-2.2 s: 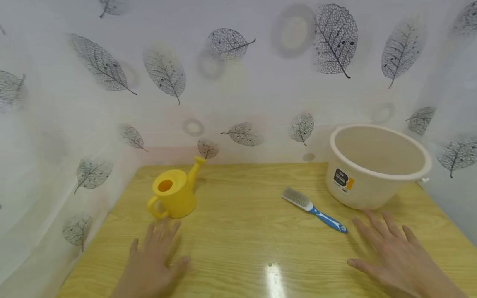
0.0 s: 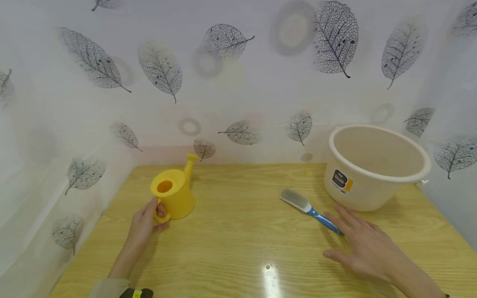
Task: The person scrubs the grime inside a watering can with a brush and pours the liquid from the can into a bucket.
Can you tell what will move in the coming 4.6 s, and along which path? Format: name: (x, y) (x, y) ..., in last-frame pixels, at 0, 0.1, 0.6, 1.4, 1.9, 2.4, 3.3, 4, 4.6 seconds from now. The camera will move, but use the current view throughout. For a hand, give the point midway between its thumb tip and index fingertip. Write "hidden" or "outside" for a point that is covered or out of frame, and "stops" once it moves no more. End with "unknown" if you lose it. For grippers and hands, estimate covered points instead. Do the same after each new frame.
yellow watering can: (174, 195) (173, 196) (175, 196) (186, 200) (195, 201) (202, 201) (217, 205) (228, 205) (233, 207)
left hand: (159, 204) (159, 205) (161, 207) (170, 213) (178, 214) (184, 215) (198, 218) (208, 217) (214, 218)
right hand: (324, 232) (322, 232) (319, 228) (320, 222) (320, 223) (320, 225) (320, 224) (320, 225) (321, 228)

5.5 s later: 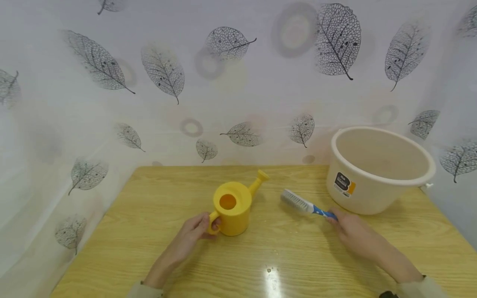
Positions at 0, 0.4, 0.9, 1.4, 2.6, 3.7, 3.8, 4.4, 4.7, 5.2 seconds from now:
yellow watering can: (233, 209) (236, 209) (243, 208) stops
blue and white scrub brush: (313, 209) (320, 203) (309, 203) (301, 207) (285, 209) (260, 205) (260, 205) (254, 210) stops
left hand: (213, 221) (216, 223) (225, 227) (233, 231) (236, 229) stops
right hand: (327, 220) (336, 214) (328, 215) (320, 216) (306, 210) (274, 205) (273, 205) (265, 215) (267, 215) (271, 215)

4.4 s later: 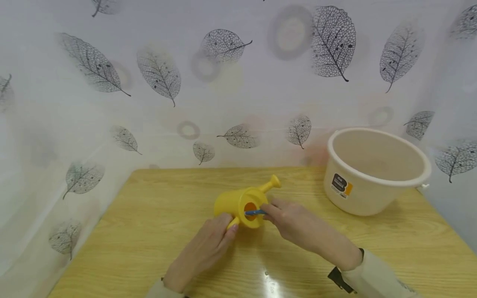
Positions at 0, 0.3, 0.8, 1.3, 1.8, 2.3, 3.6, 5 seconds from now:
right hand: (262, 217) (264, 217) (268, 217) (268, 217) (271, 214) (268, 212) (272, 211) (268, 213)

